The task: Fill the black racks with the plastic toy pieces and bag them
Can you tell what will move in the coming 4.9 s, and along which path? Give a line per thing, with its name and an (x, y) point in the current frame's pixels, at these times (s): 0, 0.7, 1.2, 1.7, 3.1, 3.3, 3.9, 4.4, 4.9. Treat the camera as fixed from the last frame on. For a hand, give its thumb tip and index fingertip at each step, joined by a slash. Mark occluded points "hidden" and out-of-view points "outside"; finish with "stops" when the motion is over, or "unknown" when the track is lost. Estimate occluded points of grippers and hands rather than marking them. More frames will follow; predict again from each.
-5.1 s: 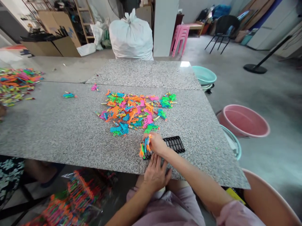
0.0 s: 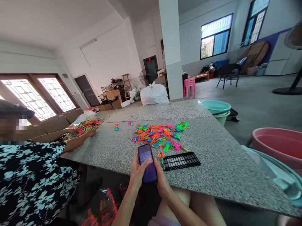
black smartphone: (147, 163) (143, 175) (144, 177) (143, 177) (143, 179) (143, 179) (143, 180) (144, 180) (142, 182)
left hand: (149, 158)/(145, 152) (144, 183)/(133, 163) (132, 174)/(138, 167) (138, 177)/(137, 167) (130, 175)/(137, 169) (130, 175)/(137, 169) (131, 175)/(138, 170) (143, 194)/(140, 169) (139, 195)/(136, 172)
right hand: (155, 159)/(149, 156) (156, 170)/(146, 169) unknown

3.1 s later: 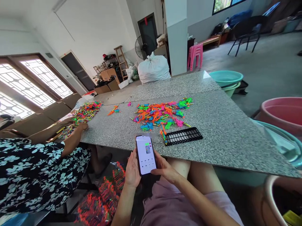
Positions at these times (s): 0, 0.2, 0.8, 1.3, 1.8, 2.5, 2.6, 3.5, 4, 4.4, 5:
black smartphone: (146, 154) (146, 154) (146, 155) (146, 154) (145, 157) (126, 157) (128, 156) (145, 154) (143, 156) (144, 157) (142, 159)
left hand: (132, 151)/(139, 146) (132, 152)/(139, 146) (133, 152)/(140, 147) (146, 166)/(142, 146) (143, 167)/(139, 148) (107, 160)/(122, 146) (108, 160)/(122, 146) (135, 155)/(141, 147) (129, 155)/(137, 148) (129, 156)/(139, 149) (127, 159)/(135, 152)
right hand: (151, 173)/(147, 149) (152, 173)/(147, 149) (153, 176)/(147, 150) (153, 177)/(147, 151) (152, 178)/(146, 151) (151, 161)/(148, 163) (152, 158)/(150, 162) (145, 173)/(150, 157) (146, 172)/(147, 158) (146, 170)/(148, 160) (145, 172)/(147, 164)

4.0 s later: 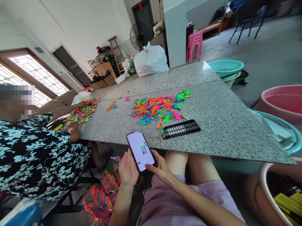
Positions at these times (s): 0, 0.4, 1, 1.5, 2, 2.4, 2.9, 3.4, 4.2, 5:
left hand: (126, 151)/(135, 143) (127, 151)/(137, 144) (126, 154)/(134, 147) (123, 159)/(128, 150) (124, 156)/(132, 149) (124, 155)/(134, 149) (124, 152)/(136, 147) (123, 152)/(134, 149) (124, 151)/(136, 148) (129, 151)/(134, 149)
right hand: (144, 166)/(145, 153) (144, 164)/(146, 154) (144, 166)/(145, 158) (142, 170)/(144, 161) (143, 169)/(145, 161) (144, 170)/(146, 161) (146, 169)/(145, 159) (145, 174)/(142, 158) (144, 171)/(144, 158) (146, 174)/(144, 160)

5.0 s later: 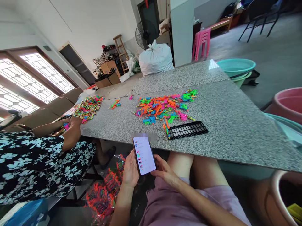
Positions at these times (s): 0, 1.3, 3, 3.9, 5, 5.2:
black smartphone: (144, 155) (152, 159) (155, 159) (154, 157) stops
left hand: (133, 151)/(139, 149) (143, 153)/(148, 152) unknown
right hand: (151, 175)/(149, 161) (153, 164)/(153, 157) (155, 161)/(155, 155) (156, 165)/(155, 155) (160, 156)/(157, 155) (161, 154)/(157, 155)

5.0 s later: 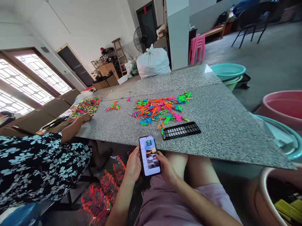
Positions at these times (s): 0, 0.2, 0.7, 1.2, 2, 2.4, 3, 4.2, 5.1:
right hand: (155, 155)/(152, 154) (156, 153)/(152, 155) (156, 153)/(152, 155) (156, 153)/(153, 154) (151, 177)/(148, 153) (152, 170)/(149, 153) (152, 159)/(151, 154) (150, 165)/(150, 155) (150, 164)/(150, 155)

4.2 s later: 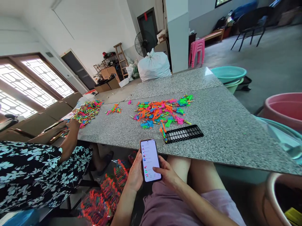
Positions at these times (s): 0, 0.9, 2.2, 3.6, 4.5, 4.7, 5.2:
right hand: (152, 170)/(152, 159) (152, 169)/(152, 159) (154, 161)/(153, 159) (153, 164)/(153, 160) (154, 161)/(153, 160) (152, 168)/(153, 160) (154, 161)/(153, 159)

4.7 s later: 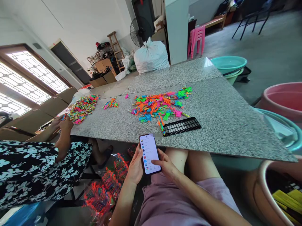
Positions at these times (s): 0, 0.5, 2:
left hand: (143, 149)/(142, 142) (144, 149)/(142, 141) (142, 154)/(146, 150)
right hand: (150, 160)/(151, 152) (152, 154)/(151, 152) (153, 153)/(152, 152)

